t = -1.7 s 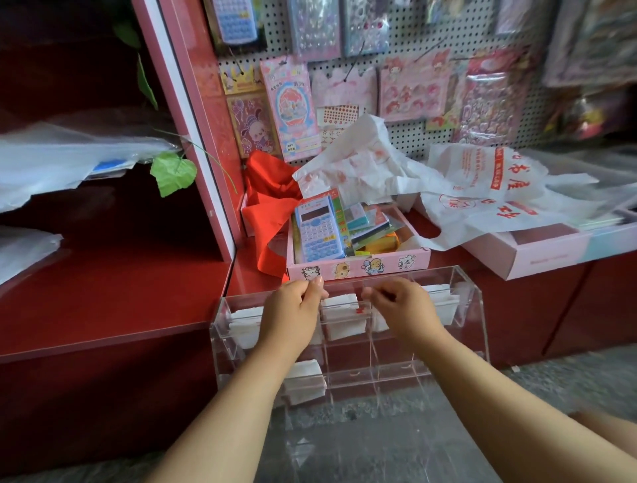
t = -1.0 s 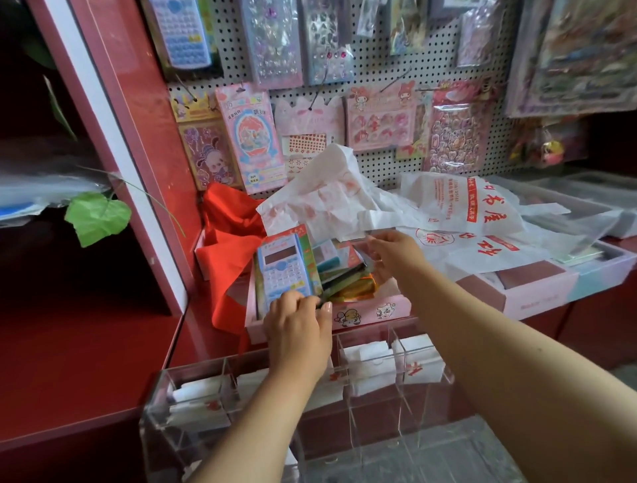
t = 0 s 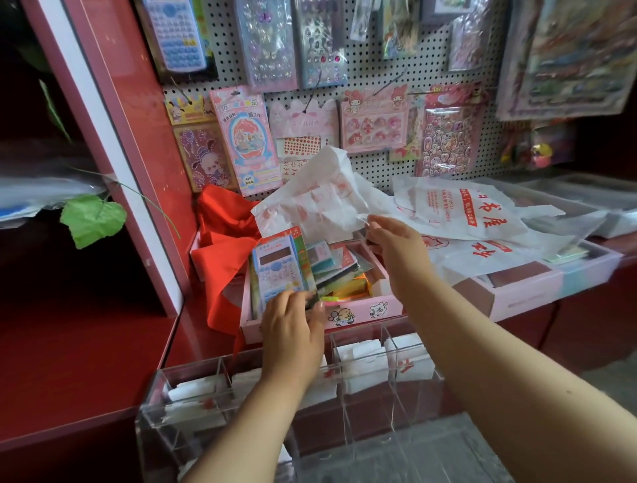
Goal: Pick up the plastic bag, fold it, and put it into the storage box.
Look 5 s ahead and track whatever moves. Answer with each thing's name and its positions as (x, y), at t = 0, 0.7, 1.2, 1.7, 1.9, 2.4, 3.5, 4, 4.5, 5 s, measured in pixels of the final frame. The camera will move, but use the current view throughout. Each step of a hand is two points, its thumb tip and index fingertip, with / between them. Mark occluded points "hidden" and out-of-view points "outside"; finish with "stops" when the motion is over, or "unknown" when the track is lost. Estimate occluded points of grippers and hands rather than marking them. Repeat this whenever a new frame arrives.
white plastic bag with red print: (466, 249) (459, 281) (372, 341) (335, 367) (325, 379) (288, 397) (271, 402) (256, 447) (266, 418) (265, 412)
left hand: (321, 298)/(311, 298) (340, 279)/(371, 291) (308, 319)/(323, 315) (267, 360)/(279, 350) (253, 370)/(261, 358) (140, 433)/(157, 398) (119, 457)/(103, 473) (99, 432)/(90, 433) (114, 451)/(69, 457) (128, 462)/(136, 430)
right hand: (372, 227)/(366, 219) (400, 343)/(396, 362) (430, 306)/(443, 319) (410, 339)/(429, 321) (408, 341)/(404, 342) (385, 349)/(379, 312) (376, 332)/(383, 344) (350, 412)/(343, 356) (367, 354)/(389, 355) (367, 377)/(351, 353)

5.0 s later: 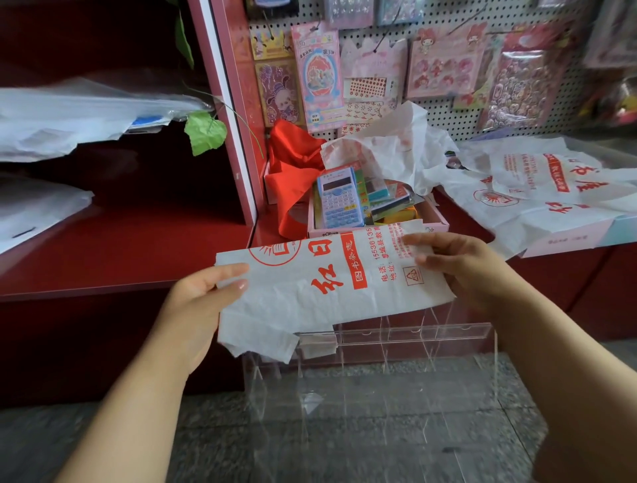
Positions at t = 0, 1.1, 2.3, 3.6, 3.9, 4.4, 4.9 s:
white plastic bag with red print: (330, 282) (321, 280) (333, 259) (347, 324) (335, 318) (344, 306) (310, 276)
left hand: (248, 284)/(252, 268) (243, 296)/(246, 287) (335, 232)/(339, 240) (334, 277)/(341, 277) (323, 284)/(337, 269) (332, 296)/(320, 276) (310, 281)/(311, 286)
right hand: (414, 263)/(403, 246) (408, 260)/(402, 255) (343, 254)/(346, 262) (347, 270)/(359, 284) (343, 272)/(354, 285) (341, 286)/(337, 292) (351, 278)/(332, 335)

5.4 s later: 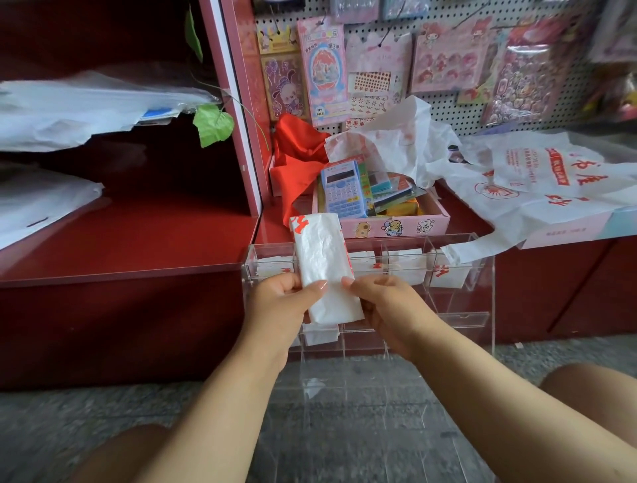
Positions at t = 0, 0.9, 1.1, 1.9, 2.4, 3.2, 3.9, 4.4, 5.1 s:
white plastic bag with red print: (324, 269) (316, 266) (324, 268) (340, 262) (346, 278) (355, 288) (370, 305) (364, 310) (367, 327)
left hand: (325, 282)/(327, 280) (316, 284)/(318, 281) (321, 283)/(325, 280) (330, 272)/(328, 292) (341, 279)/(320, 266) (341, 275)/(341, 280) (360, 295)/(360, 295) (353, 294)/(354, 296) (354, 298)/(350, 311)
right hand: (341, 280)/(335, 296) (330, 297)/(339, 251) (335, 287)/(338, 287) (339, 277)/(348, 285) (348, 277)/(367, 285) (363, 270)/(370, 269) (382, 286)/(380, 286) (374, 292)/(378, 295) (380, 302)/(394, 318)

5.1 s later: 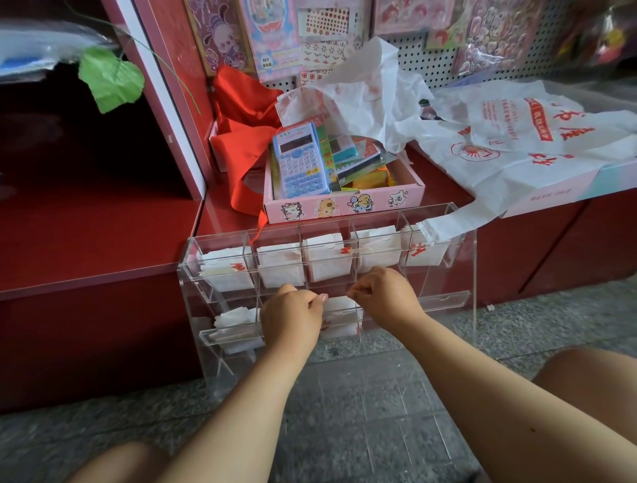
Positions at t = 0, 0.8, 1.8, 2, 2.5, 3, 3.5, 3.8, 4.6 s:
white plastic bag with red print: (522, 161) (528, 156) (522, 175) (498, 180) (395, 231) (366, 278) (323, 273) (293, 269) (294, 274)
left hand: (322, 289)/(318, 303) (355, 270)/(364, 287) (436, 168)/(438, 180) (421, 168)/(433, 176) (319, 216)/(322, 204) (278, 276)/(278, 257) (218, 283)/(213, 250) (183, 279)/(180, 256) (149, 255)/(157, 264)
right hand: (351, 290)/(368, 309) (472, 199)/(489, 193) (504, 204)/(502, 204) (482, 219)/(481, 224) (524, 185)/(514, 206) (443, 244)/(429, 236) (416, 222)/(410, 194) (394, 217)/(390, 187) (405, 188)/(402, 189)

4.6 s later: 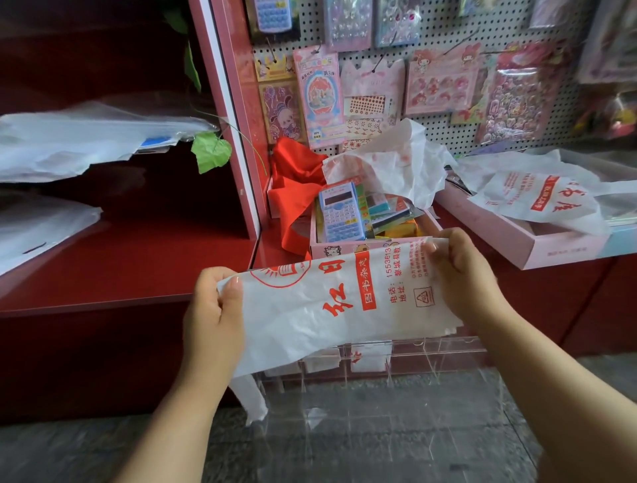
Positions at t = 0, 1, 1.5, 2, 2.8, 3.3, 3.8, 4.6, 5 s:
white plastic bag with red print: (338, 301) (335, 298) (337, 298) (332, 298) (333, 290) (338, 301) (342, 316) (347, 304) (313, 254)
left hand: (234, 277)/(241, 284) (235, 286)/(250, 282) (269, 318)/(273, 287) (268, 318)/(268, 294) (257, 311)/(266, 299) (261, 317)/(264, 319) (325, 335)/(330, 330) (343, 260)/(349, 267) (305, 200)/(312, 206)
right hand: (429, 239)/(427, 239) (416, 258)/(436, 245) (416, 272)/(409, 250) (410, 279)/(406, 271) (406, 280)/(403, 254) (412, 261)/(418, 257) (380, 214)/(383, 219) (341, 307)/(346, 315) (352, 382)/(377, 388)

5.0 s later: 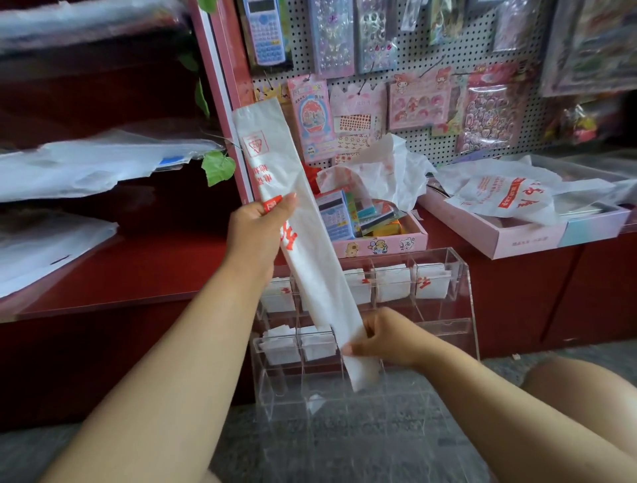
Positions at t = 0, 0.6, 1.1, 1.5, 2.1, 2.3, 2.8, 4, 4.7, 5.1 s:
white plastic bag with red print: (304, 244) (343, 279) (350, 285) (361, 290) (355, 296) (366, 310) (365, 309) (327, 256) (339, 283) (329, 292)
left hand: (296, 201)/(301, 204) (338, 235)/(344, 229) (344, 271)/(349, 280) (352, 267)/(354, 268) (345, 254)/(349, 248) (350, 253)/(354, 241) (349, 258)/(354, 237) (329, 254)/(326, 269) (342, 292)/(333, 310) (332, 292)/(317, 283)
right hand: (340, 351)/(361, 355) (348, 267)/(344, 274) (357, 267)/(353, 277) (363, 255)/(363, 280) (370, 248)/(365, 256) (372, 239)/(368, 254) (373, 240)/(373, 255) (348, 313)/(353, 319) (353, 304)/(345, 281) (345, 307)/(351, 267)

